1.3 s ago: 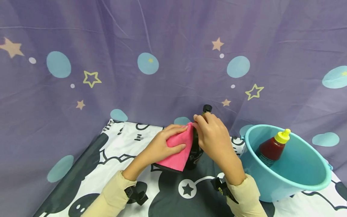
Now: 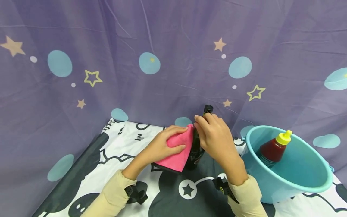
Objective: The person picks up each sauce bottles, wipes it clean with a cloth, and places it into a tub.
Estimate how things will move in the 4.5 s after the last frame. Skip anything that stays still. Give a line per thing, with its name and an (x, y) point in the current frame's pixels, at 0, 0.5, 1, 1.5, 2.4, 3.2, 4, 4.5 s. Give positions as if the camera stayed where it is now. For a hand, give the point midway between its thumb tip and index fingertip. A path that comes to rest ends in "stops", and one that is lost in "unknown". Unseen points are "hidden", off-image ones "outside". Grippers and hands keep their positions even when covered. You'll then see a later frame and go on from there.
pink cloth with black edge: (177, 149) (176, 150) (177, 149) (177, 149) (176, 150) (174, 152) (171, 155) (170, 157)
left hand: (183, 138) (183, 138) (183, 138) (183, 139) (182, 139) (180, 141) (177, 144) (178, 147)

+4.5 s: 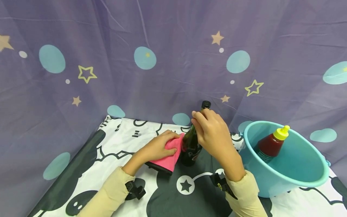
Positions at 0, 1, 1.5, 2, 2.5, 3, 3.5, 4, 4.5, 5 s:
pink cloth with black edge: (168, 154) (163, 147) (176, 143) (178, 143) (173, 146) (169, 149) (166, 154) (164, 156) (158, 149) (159, 150)
dark green sauce bottle with red cap: (191, 145) (193, 145) (195, 147) (196, 147) (193, 146) (191, 145) (191, 144) (191, 143) (192, 143) (206, 138)
left hand: (175, 144) (170, 135) (181, 128) (183, 130) (180, 134) (176, 137) (173, 144) (170, 146) (166, 138) (167, 138)
right hand: (189, 117) (189, 118) (189, 117) (189, 117) (189, 117) (188, 117) (186, 118) (189, 123) (189, 124) (205, 115)

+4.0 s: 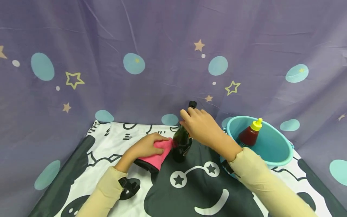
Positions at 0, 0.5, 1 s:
pink cloth with black edge: (157, 154) (151, 148) (152, 149)
dark green sauce bottle with red cap: (182, 140) (183, 139) (195, 133)
left hand: (162, 145) (158, 137) (159, 138)
right hand: (180, 121) (179, 122) (193, 114)

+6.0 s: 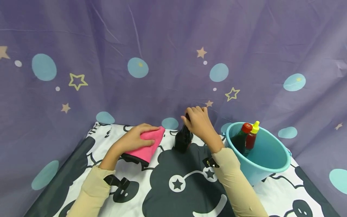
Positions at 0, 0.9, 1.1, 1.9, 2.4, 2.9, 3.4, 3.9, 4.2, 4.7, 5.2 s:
pink cloth with black edge: (146, 145) (159, 144) (160, 143) (164, 147) (162, 151) (160, 153) (157, 158) (154, 163) (150, 147) (164, 144) (162, 147)
dark sauce bottle with black cap and yellow neck band: (184, 136) (178, 149) stops
left hand: (153, 135) (165, 131) (166, 131) (170, 135) (168, 142) (166, 145) (161, 151) (159, 155) (158, 137) (169, 132) (169, 137)
right hand: (181, 117) (171, 132) (172, 130) (176, 128) stops

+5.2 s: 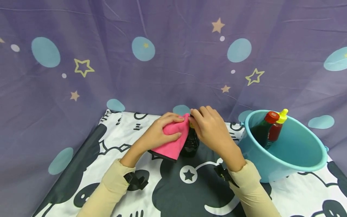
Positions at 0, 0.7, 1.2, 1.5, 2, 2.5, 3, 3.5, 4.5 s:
pink cloth with black edge: (172, 139) (170, 142) (167, 145) (165, 151) (164, 146) (173, 138) (171, 144) (169, 146) (164, 145)
left hand: (179, 128) (176, 134) (173, 137) (171, 142) (170, 136) (180, 125) (177, 135) (174, 136) (170, 136)

